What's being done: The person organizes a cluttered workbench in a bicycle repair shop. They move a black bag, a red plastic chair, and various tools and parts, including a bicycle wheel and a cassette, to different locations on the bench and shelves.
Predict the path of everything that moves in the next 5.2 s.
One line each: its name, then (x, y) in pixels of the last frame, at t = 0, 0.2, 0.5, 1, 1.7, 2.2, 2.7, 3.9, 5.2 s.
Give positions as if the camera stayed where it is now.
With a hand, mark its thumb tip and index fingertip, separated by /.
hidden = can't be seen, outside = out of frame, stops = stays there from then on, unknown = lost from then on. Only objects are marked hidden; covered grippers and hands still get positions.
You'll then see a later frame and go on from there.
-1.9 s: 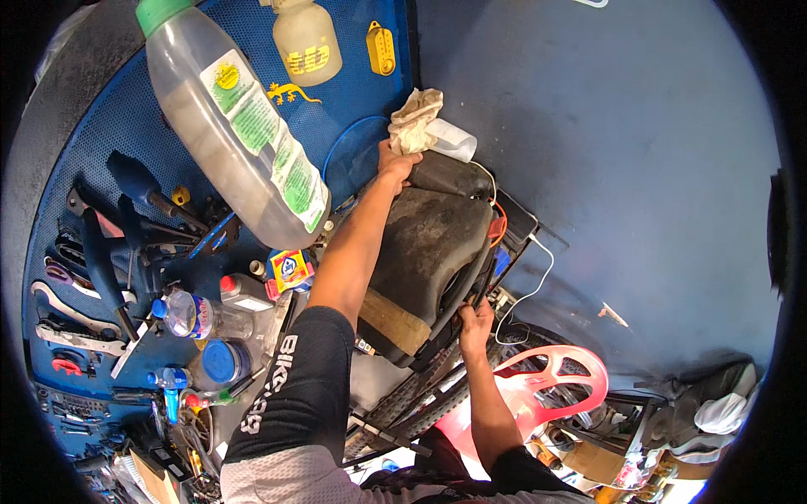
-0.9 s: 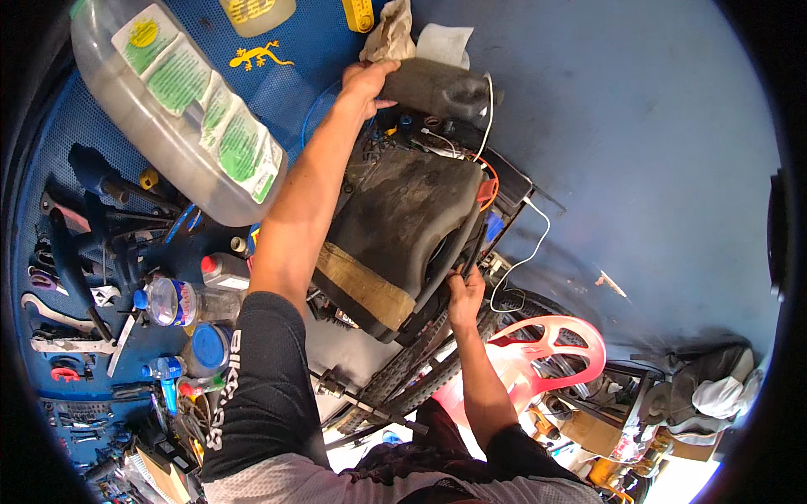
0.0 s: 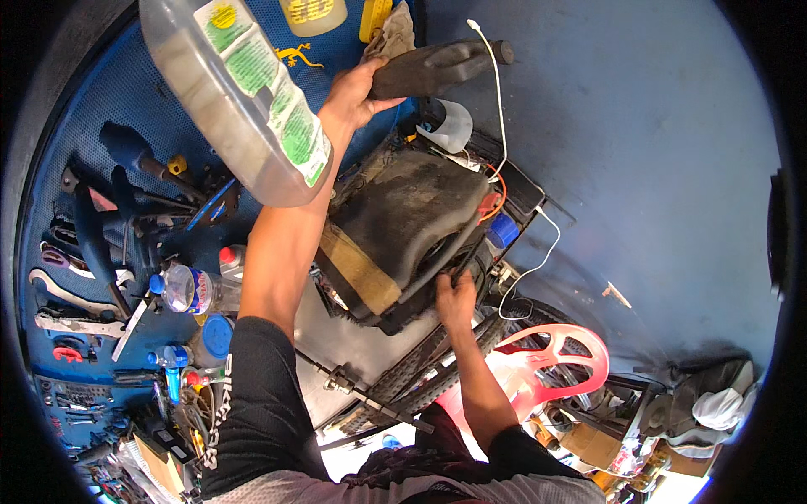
black plastic oil jug: (431, 68) (428, 73) (421, 75) (367, 211) (390, 175) (391, 174) (381, 188) (367, 186) (377, 189)
crumpled beige rag: (392, 34) (389, 38) (378, 53) (321, 150) (314, 160) stops
black tool case with tan tape: (401, 233) (390, 232) (394, 228) (417, 198) stops
curved translucent white plastic piece: (449, 126) (449, 126) (449, 126) (449, 126) (442, 102) (437, 76) (428, 92) (391, 90) (361, 139)
white printed paper slip: hidden hidden hidden hidden hidden (477, 103) (479, 109) (411, 96) (369, 173)
loose white USB cable: (499, 101) (484, 92) (465, 101) (456, 158) (435, 140) (436, 134) (442, 151) (423, 135) (419, 179)
left hand: (383, 57)/(391, 61) (375, 63)/(385, 66) (368, 81)/(379, 82) (306, 191)/(305, 185) (410, 272)/(382, 206) (385, 270)/(374, 218) (367, 289)/(358, 237) (368, 284)/(363, 235) (366, 277)/(357, 229)
right hand: (441, 274)/(447, 272) (418, 272)/(433, 266) (415, 280)/(438, 294) (470, 165)/(465, 141) (451, 127)/(448, 124) (454, 97)/(444, 92) (450, 104)/(443, 100) (395, 112)/(387, 103) (358, 162)/(358, 161)

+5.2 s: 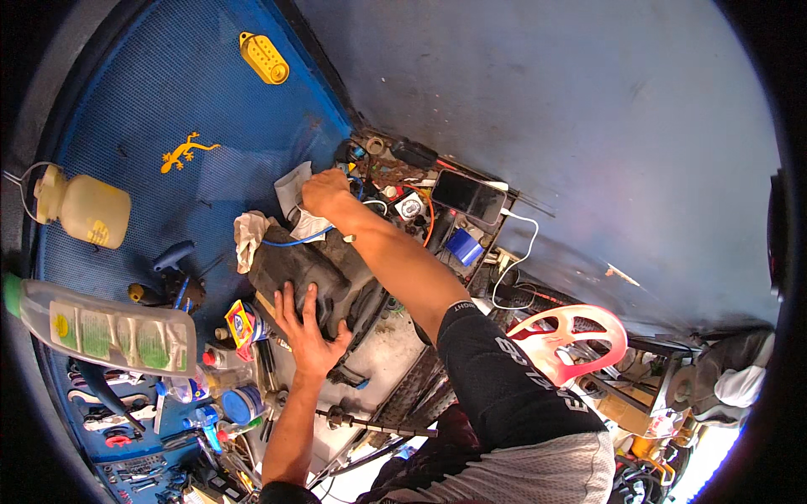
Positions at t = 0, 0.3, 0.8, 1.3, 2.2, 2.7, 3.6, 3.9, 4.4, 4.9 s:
black plastic oil jug: (295, 271) (298, 269) (300, 266) (304, 268) (295, 286) (295, 286) (277, 289) (251, 292) (242, 279) (326, 235)
black tool case with tan tape: (347, 280) (347, 280) (347, 280) (347, 280) (338, 275) (341, 260) (307, 297) (307, 297) (316, 274) (318, 282)
white printed paper slip: (310, 224) (315, 221) (327, 198) (327, 198) (327, 198) (327, 198) (327, 198) hidden hidden hidden
loose white USB cable: (372, 205) (335, 212) (374, 177) (375, 165) stops
black smartphone with charging cord: (469, 197) (469, 197) (469, 197) (460, 197) (501, 176) (484, 193) (473, 203) stops
left hand: (338, 323)/(312, 287) (339, 321)/(313, 285) (340, 307)/(316, 266) (343, 297)/(320, 255) (313, 309)/(299, 302) (317, 275)/(310, 271) (342, 411)/(331, 389) (351, 353)/(325, 330) (302, 292)/(281, 264) (236, 243)/(221, 230)
right hand: (309, 202)/(311, 199) (305, 212)/(316, 189) (355, 134)/(351, 126) (474, 220)/(484, 184) (516, 201)/(533, 166) (502, 218)/(515, 183) (378, 243)/(359, 229) (350, 214)/(338, 194) (432, 146)/(410, 106) (439, 175)/(429, 148)

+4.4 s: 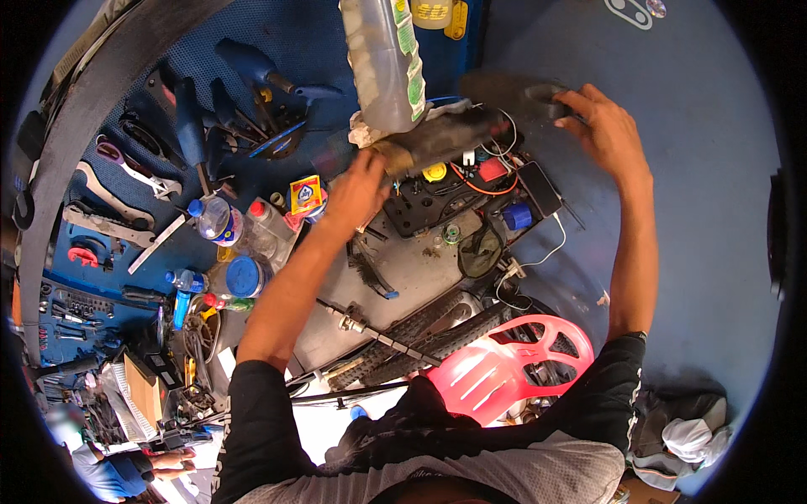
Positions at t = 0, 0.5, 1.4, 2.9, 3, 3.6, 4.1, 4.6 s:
black plastic oil jug: (517, 96) (500, 127) (501, 118) (495, 105) stops
round black disc: hidden (460, 141) (460, 141) (474, 122) (475, 121) (419, 167) (407, 174) hidden
left hand: (387, 189)/(386, 157) (356, 123)/(342, 109) (354, 132)/(339, 115) (342, 130)/(342, 116) (343, 131)/(344, 117) (341, 141)/(337, 125) stops
right hand: (562, 121)/(559, 96) (536, 151)/(536, 132) (522, 135)/(534, 131) (472, 131)/(488, 122) (469, 128)/(485, 121) (394, 216)/(412, 199) (390, 211)/(401, 199) (452, 133)/(459, 127)

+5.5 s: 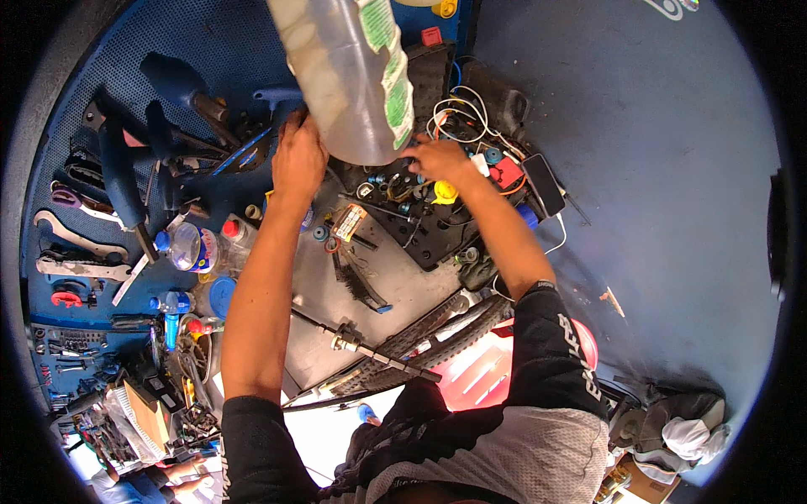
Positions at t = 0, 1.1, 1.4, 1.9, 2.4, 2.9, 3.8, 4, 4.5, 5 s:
black tool case with tan tape: (410, 192) (407, 191) (410, 191) (406, 194) (411, 193) (400, 195) (415, 191) (425, 195) (429, 182) (429, 194)
small yellow funnel: (445, 192) (443, 189) (461, 159) (450, 133) (450, 133) (450, 133) (450, 133) (450, 133) hidden hidden
thin dark metal rod: (378, 208) (378, 208) (378, 208) (378, 208) (411, 169) hidden hidden hidden hidden hidden
small metal hex key: hidden hidden hidden hidden hidden hidden (455, 216) (497, 234) (493, 261) (488, 285)
left hand: (319, 138)/(318, 116) (321, 128)/(320, 97) (320, 129)/(319, 98) (316, 131)/(319, 107) (320, 128)/(321, 102) (321, 125)/(322, 97) (350, 159)/(335, 114) (366, 183)/(350, 143) (397, 233)/(394, 212) (398, 218)/(410, 190)
right hand: (413, 171)/(404, 157) (445, 207)/(433, 175) (463, 164)/(451, 131) (412, 196)/(415, 172) (450, 178)/(456, 169) (429, 171)/(422, 159) (476, 215)/(473, 204) (493, 247)/(494, 234) (447, 247)/(451, 228) (463, 225)/(482, 207)

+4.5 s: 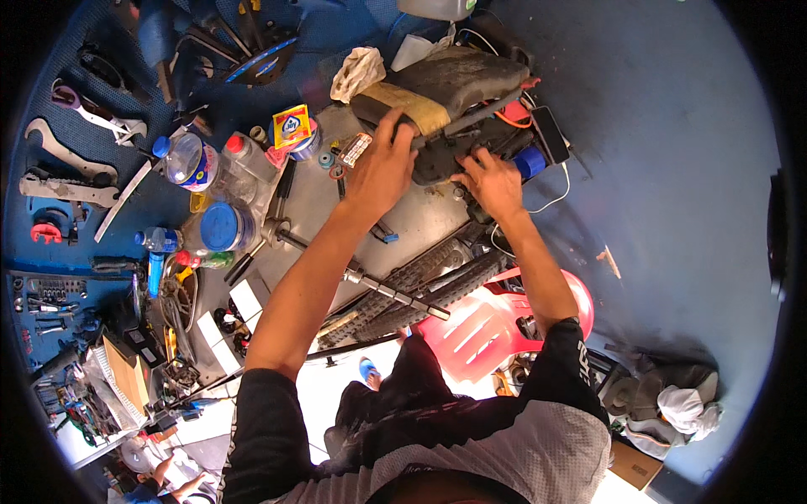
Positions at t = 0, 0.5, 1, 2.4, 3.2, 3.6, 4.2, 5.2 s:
black tool case with tan tape: (444, 111) (445, 117) (430, 128) (430, 104) stops
small metal hex key: (502, 196) (496, 222) (490, 245) hidden hidden hidden hidden hidden
long steel headset press tool: (359, 278) (359, 278) (359, 278) (359, 278) (375, 242) (369, 226) (380, 233) (380, 233)
left hand: (411, 153)/(411, 130) (410, 144)/(430, 108) (412, 119)/(421, 73) (421, 208)/(434, 177) (357, 353)/(350, 339) (360, 352)/(354, 344) (317, 388)/(289, 369) (310, 396)/(316, 400)
right hand: (457, 179)/(462, 159) (478, 152)/(498, 136) (491, 250)/(497, 245) (463, 242)/(468, 227) (411, 285)/(427, 283) (398, 271)/(422, 265) (353, 287)/(356, 280) (293, 275)/(276, 244)

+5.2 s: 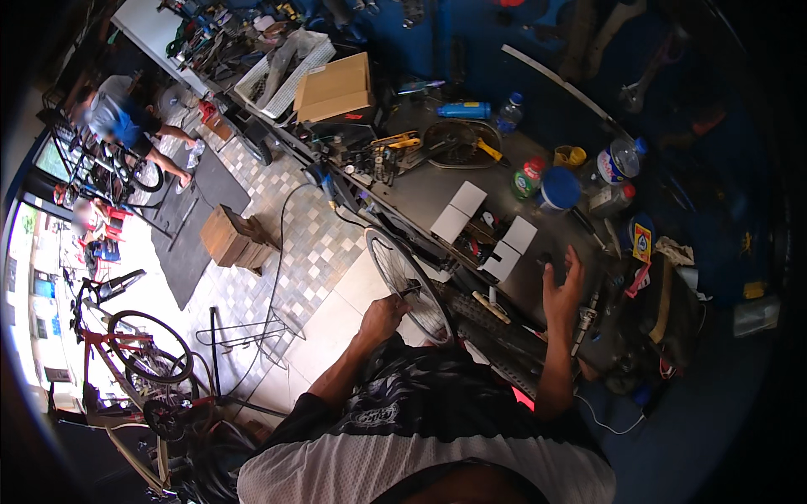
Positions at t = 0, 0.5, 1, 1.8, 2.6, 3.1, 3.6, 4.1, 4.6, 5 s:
black rubber inner tube: hidden hidden hidden (252, 68) (252, 68) (252, 68) (252, 68) (253, 74) (225, 19) (226, 41)
dirty brown cloth: hidden hidden hidden hidden hidden (212, 62) (212, 62) (212, 62) (215, 58) (229, 64)
left hand: (409, 305)/(402, 311) (351, 283)/(364, 262) (216, 273)/(237, 241) (191, 188)/(217, 179) (168, 145)/(173, 149) (186, 98)/(187, 111) (193, 90)/(195, 100) (187, 87)/(184, 94) (209, 60)/(211, 57) (226, 62)/(229, 52)
right hand: (546, 267)/(568, 246) (296, 299)/(290, 278) (272, 225)/(273, 235) (229, 178)/(235, 176) (215, 142)/(220, 139) (223, 116)/(229, 114) (220, 71)/(226, 58) (240, 67)/(243, 62) (210, 7)/(210, 9) (214, 32)/(212, 29)

